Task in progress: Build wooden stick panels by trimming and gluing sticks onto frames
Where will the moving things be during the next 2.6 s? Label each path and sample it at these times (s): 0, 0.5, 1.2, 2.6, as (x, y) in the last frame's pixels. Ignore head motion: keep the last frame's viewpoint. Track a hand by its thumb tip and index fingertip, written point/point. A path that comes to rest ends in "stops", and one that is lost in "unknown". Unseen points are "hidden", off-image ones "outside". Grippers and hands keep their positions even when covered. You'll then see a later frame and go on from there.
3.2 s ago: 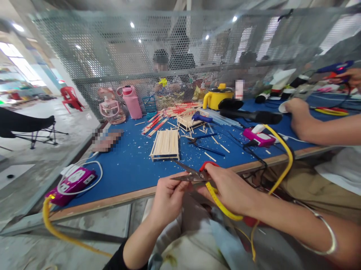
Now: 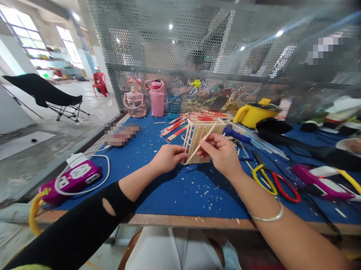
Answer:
thin wooden stick: (201, 143) (206, 141) (238, 130) (196, 144)
left hand: (188, 155)/(190, 158) (190, 158)/(182, 166) (170, 136)/(169, 142) (188, 160)/(191, 160)
right hand: (199, 142)/(201, 143) (203, 140)/(205, 142) (238, 127)/(235, 128) (193, 148)/(194, 152)

